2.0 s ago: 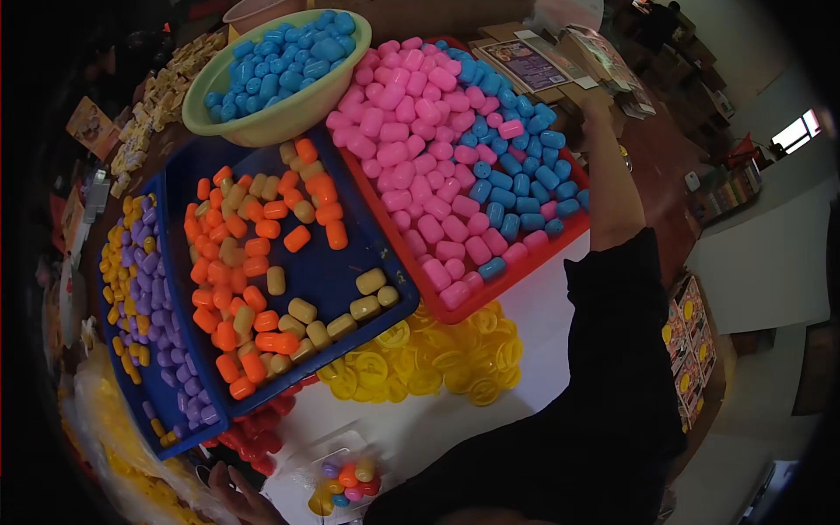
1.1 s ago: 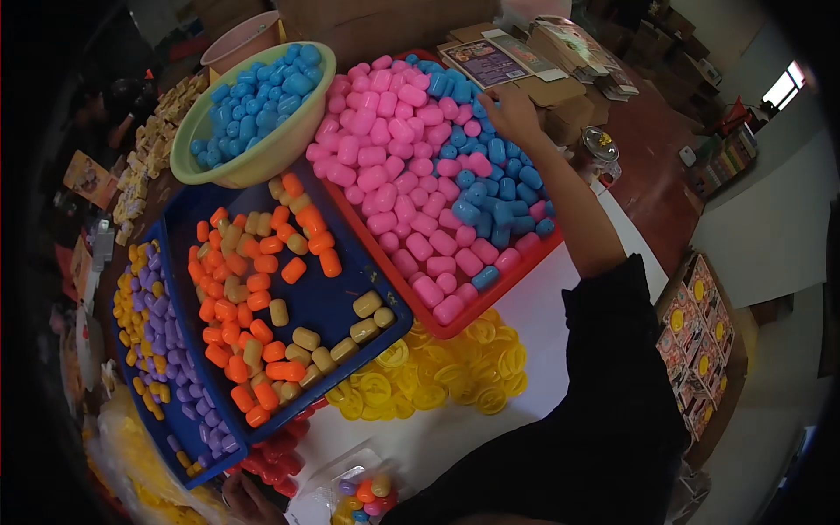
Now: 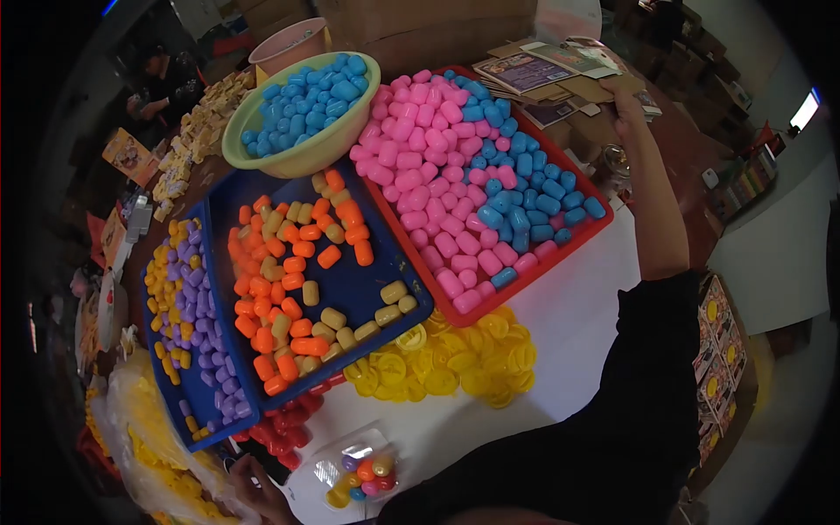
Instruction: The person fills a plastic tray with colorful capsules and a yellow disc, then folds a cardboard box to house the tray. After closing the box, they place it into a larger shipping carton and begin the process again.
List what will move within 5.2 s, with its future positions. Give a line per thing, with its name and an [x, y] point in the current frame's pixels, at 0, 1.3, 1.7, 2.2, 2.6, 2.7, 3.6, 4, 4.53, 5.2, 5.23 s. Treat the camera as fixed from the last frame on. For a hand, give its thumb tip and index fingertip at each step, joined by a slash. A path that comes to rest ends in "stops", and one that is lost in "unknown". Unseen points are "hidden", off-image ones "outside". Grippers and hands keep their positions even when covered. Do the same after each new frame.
stack of flat printed cardboard boxes: [545, 68] [184, 252] [171, 379] [91, 235] [154, 245] [154, 251] [130, 322] [205, 306] [193, 299] [202, 317] [202, 317]
printed cardboard toy box: hidden hidden hidden hidden hidden hidden hidden hidden [190, 292] [240, 367] [262, 372]
left hand: [251, 464]/[247, 458] [179, 274]/[186, 272] [175, 406]/[184, 393] [104, 276]/[87, 271] [147, 269]/[142, 252] [144, 283]/[140, 264] [116, 353]/[116, 342] [183, 336]/[190, 328] [188, 329]/[184, 329] [276, 454]/[222, 402] [295, 453]/[233, 406]
right hand: [599, 77]/[603, 79] [212, 250]/[215, 254] [201, 398]/[210, 401] [279, 361]/[271, 334] [389, 379]/[389, 371] [394, 379]/[395, 372] [284, 301]/[276, 267] [235, 267]/[232, 252] [213, 303]/[213, 251] [338, 404]/[326, 306] [358, 414]/[352, 314]

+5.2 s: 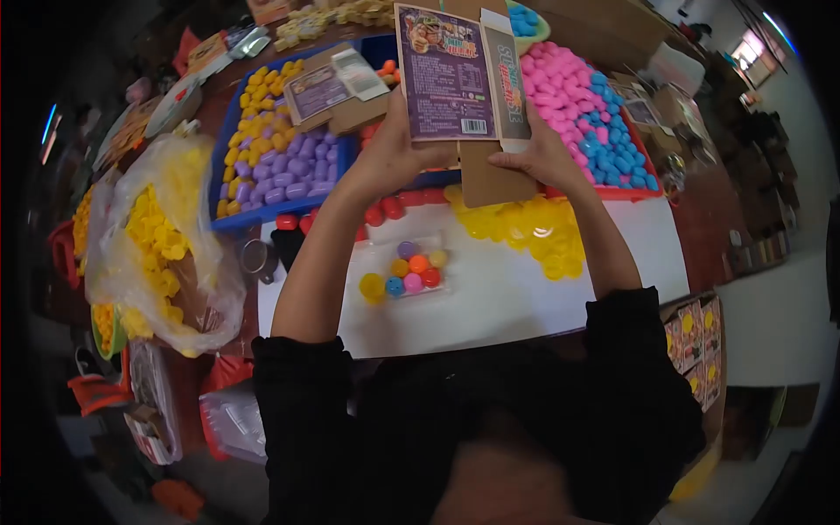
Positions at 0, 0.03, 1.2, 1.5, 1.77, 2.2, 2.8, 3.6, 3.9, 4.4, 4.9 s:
printed cardboard toy box: [462, 81] [482, 90] [560, 259] [555, 256] [539, 247] [536, 255] [526, 259] [516, 262] [488, 261] [495, 263] [551, 250]
left hand: [450, 144]/[428, 91] [463, 154]/[441, 96] [535, 294]/[537, 230] [529, 283]/[529, 243] [516, 271]/[508, 236] [513, 273]/[509, 213] [507, 220]/[511, 209] [510, 229]/[508, 230] [453, 197]/[461, 186] [458, 246]/[474, 214] [497, 284]/[457, 218]
right hand: [492, 160]/[521, 98] [508, 169]/[538, 108] [564, 294]/[603, 257] [573, 284]/[599, 246] [580, 247]/[593, 217] [565, 289]/[565, 241] [555, 275]/[540, 214] [532, 266]/[522, 228] [497, 289]/[485, 231] [501, 297]/[494, 231] [578, 284]/[603, 203]

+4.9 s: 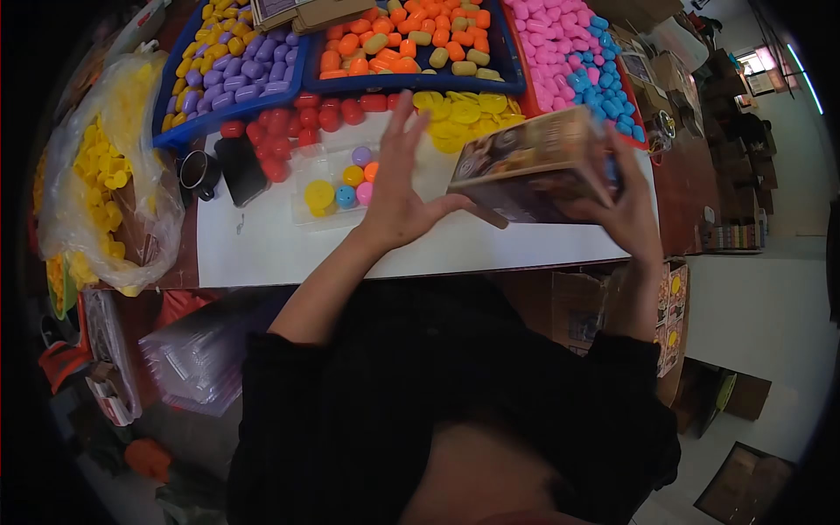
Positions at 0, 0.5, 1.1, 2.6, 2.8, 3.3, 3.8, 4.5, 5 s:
printed cardboard toy box: [535, 168] [518, 232] [494, 215] [439, 201] [440, 202] [427, 201] [434, 197] [444, 186] [444, 186]
clear plastic tray filled with capsules: [341, 182] [341, 182] [341, 182] [341, 204] [341, 204] hidden hidden hidden hidden
yellow plastic disc knob: hidden hidden hidden hidden hidden hidden hidden [446, 179] [421, 200]
left hand: [471, 195]/[432, 105] [446, 224]/[467, 223] [345, 216]/[369, 133] [302, 207]/[306, 207] [302, 208]/[306, 208] [365, 206]/[380, 209] [327, 129]/[334, 114] [412, 233]/[420, 193] [410, 228]/[412, 157]
right hand: [568, 208]/[605, 125] [579, 274]/[590, 254] [448, 222]/[446, 230] [387, 230]/[387, 234] [386, 229]/[385, 231] [388, 242]/[385, 212] [490, 141]/[493, 125] [454, 193]/[458, 175] [428, 220]/[434, 195]

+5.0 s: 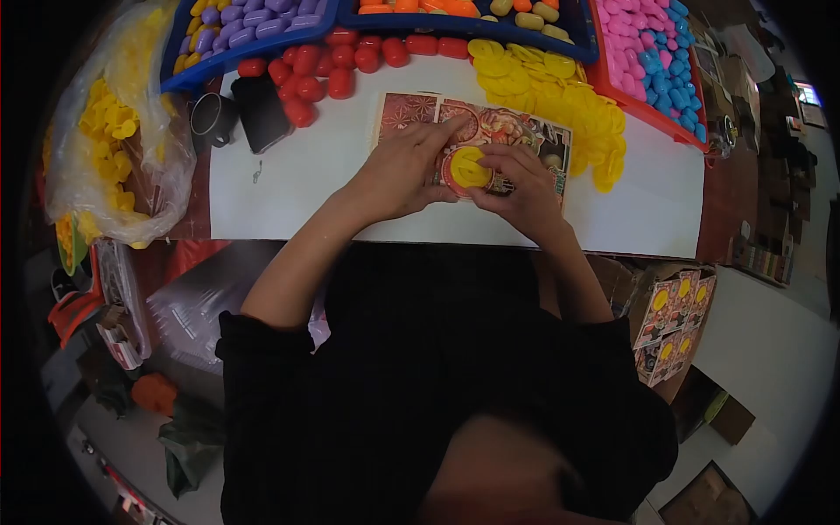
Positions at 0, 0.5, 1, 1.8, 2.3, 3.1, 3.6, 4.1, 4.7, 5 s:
printed cardboard toy box: [499, 155] [496, 162] [498, 161] [508, 171] [478, 199] [476, 172] [641, 412] [642, 375] stops
yellow plastic disc knob: [470, 167] [465, 174] [464, 171] hidden hidden hidden [656, 401] [641, 366] stops
left hand: [453, 197]/[466, 117] [446, 180]/[448, 153] [402, 120]/[362, 91] [424, 95]/[436, 74] [430, 240]/[475, 153] [423, 181]/[437, 180] [588, 269]/[600, 286] [584, 208]/[606, 198] [243, 82]/[218, 102] [178, 167]/[153, 194]
right hand: [474, 190]/[486, 164] [486, 191]/[480, 175] [480, 193]/[491, 161] [584, 200]/[587, 170] [485, 250]/[502, 207] [480, 239]/[514, 170] [623, 418]/[652, 413] [653, 433]/[652, 422] [557, 288]/[555, 294] [731, 333]/[724, 329]

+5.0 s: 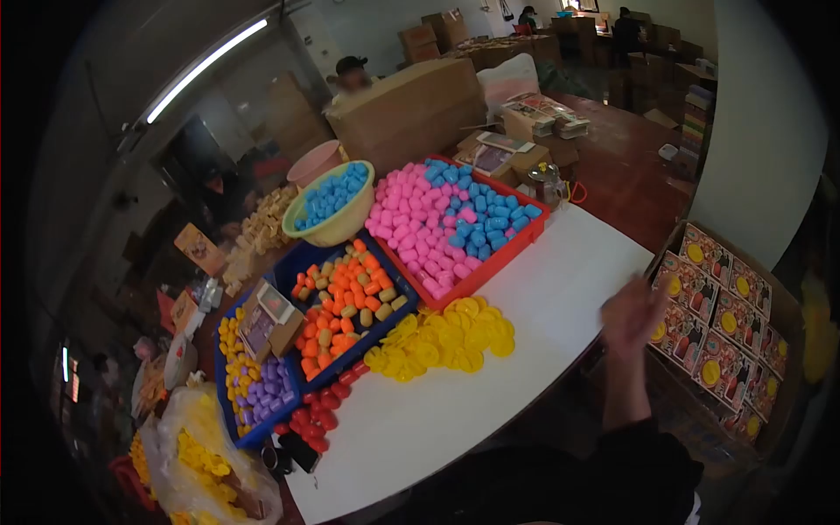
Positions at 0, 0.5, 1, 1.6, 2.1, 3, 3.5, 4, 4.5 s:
clear plastic tray: hidden hidden hidden outside [375, 440] [366, 442] stops
round yellow plastic spool piece: hidden hidden hidden hidden hidden hidden hidden [221, 473] [284, 445]
left hand: [265, 485]/[253, 497] outside outside outside [234, 487]/[224, 486] [237, 486]/[242, 491] [206, 470]/[211, 472] [217, 478]/[217, 478] [271, 445]/[278, 445]
right hand: [658, 285]/[645, 299] [590, 445]/[548, 464] [563, 508]/[547, 516] [470, 482]/[465, 478] [408, 464]/[398, 458] [401, 461]/[391, 456] [400, 455]/[392, 453] [398, 458]/[391, 455] [394, 466]/[393, 456]

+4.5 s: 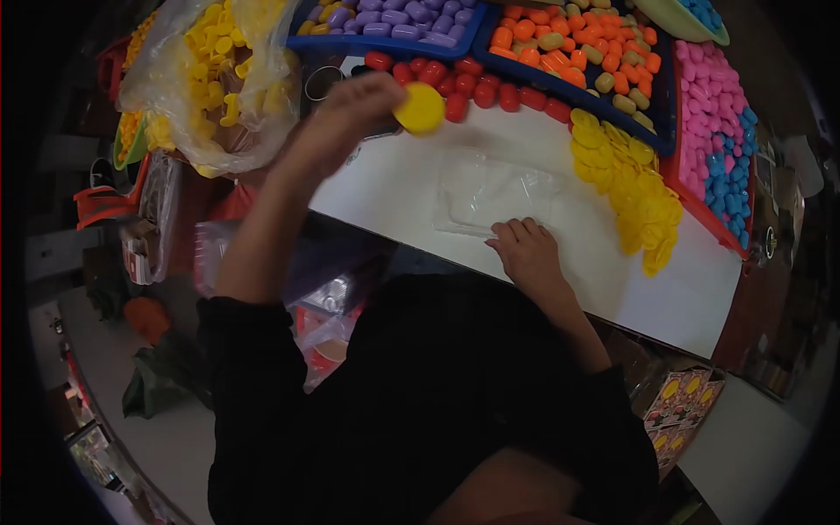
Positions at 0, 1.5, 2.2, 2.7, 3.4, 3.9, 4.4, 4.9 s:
clear plastic tray: [496, 196] [515, 199] [506, 196] [509, 180] stops
round yellow plastic spool piece: [419, 108] [481, 208] [477, 204] [484, 193] stops
pink capsule: hidden [696, 94] [621, 131] [520, 187] [525, 206] stops
yellow capsule: hidden hidden hidden hidden hidden hidden outside [415, 30]
tan capsule: hidden hidden hidden hidden hidden hidden [593, 67] [552, 193]
orange capsule: hidden hidden hidden hidden hidden [620, 83] [608, 80] [567, 200]
left hand: [401, 91]/[407, 99] [469, 201]/[473, 198] [463, 199]/[471, 196] [474, 188]/[485, 180] outside outside outside [540, 198]/[537, 184]
right hand: [489, 244]/[500, 234] [690, 101]/[697, 106] [707, 167]/[713, 166] [521, 213]/[508, 188] [555, 200]/[540, 170] [615, 95]/[620, 71] [589, 73]/[596, 65] [555, 208]/[567, 185]

